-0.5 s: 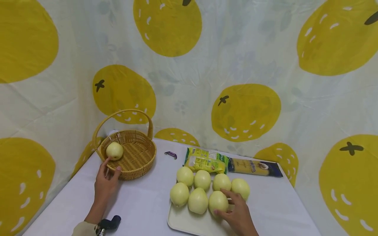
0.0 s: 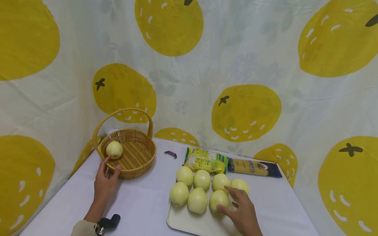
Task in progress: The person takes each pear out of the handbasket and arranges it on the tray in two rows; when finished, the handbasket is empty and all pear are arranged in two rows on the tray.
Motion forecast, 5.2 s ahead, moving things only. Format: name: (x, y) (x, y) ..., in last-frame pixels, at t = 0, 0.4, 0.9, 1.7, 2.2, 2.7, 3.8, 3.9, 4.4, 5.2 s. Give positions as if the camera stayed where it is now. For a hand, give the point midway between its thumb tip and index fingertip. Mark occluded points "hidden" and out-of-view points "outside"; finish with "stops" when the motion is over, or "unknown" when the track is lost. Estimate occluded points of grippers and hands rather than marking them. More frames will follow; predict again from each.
pale yellow pear: (115, 150) (115, 150) (115, 150) (115, 150) (115, 150) (115, 150) (115, 150) (115, 150) (115, 150) (127, 153)
right hand: (224, 198) (223, 185) (204, 169) (163, 148) (144, 139) (132, 138) (121, 144) (121, 145) (118, 147) (128, 150)

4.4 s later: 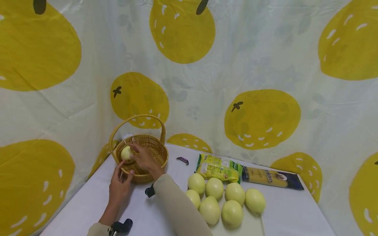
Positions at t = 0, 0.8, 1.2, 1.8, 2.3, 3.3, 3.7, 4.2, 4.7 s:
pale yellow pear: (129, 154) (139, 158) (139, 158) (137, 155) (138, 152) (154, 153) (165, 162) (192, 173) (217, 187)
right hand: (131, 151) (140, 154) (140, 156) (138, 153) (138, 149) (156, 149) (168, 159) (196, 171) (221, 183)

